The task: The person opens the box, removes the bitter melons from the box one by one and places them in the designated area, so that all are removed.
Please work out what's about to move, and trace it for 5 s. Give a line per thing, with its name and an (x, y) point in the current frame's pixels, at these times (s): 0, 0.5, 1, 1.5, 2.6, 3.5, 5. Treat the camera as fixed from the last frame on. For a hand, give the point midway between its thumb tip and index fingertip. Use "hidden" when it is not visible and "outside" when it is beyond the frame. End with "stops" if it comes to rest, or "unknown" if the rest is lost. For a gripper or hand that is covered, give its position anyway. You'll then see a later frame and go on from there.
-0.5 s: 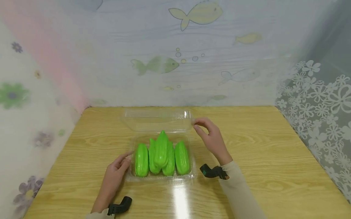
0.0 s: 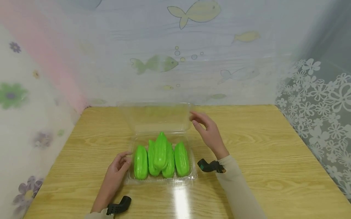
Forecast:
clear plastic clamshell box: (161, 149) (164, 156) (172, 169) (173, 171) (160, 148) (163, 156) (167, 165)
left hand: (129, 155) (129, 163) (131, 176) (131, 179) (129, 153) (129, 161) (128, 161)
right hand: (190, 117) (192, 122) (198, 130) (199, 132) (188, 122) (189, 130) (169, 154)

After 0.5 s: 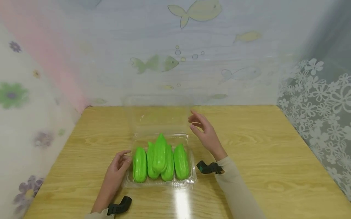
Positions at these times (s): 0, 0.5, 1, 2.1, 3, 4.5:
clear plastic clamshell box: (160, 149) (167, 161) (168, 162) (158, 142) (160, 149) (163, 157)
left hand: (129, 154) (130, 167) (130, 169) (129, 146) (129, 153) (129, 153)
right hand: (189, 118) (194, 126) (195, 128) (186, 118) (188, 126) (166, 147)

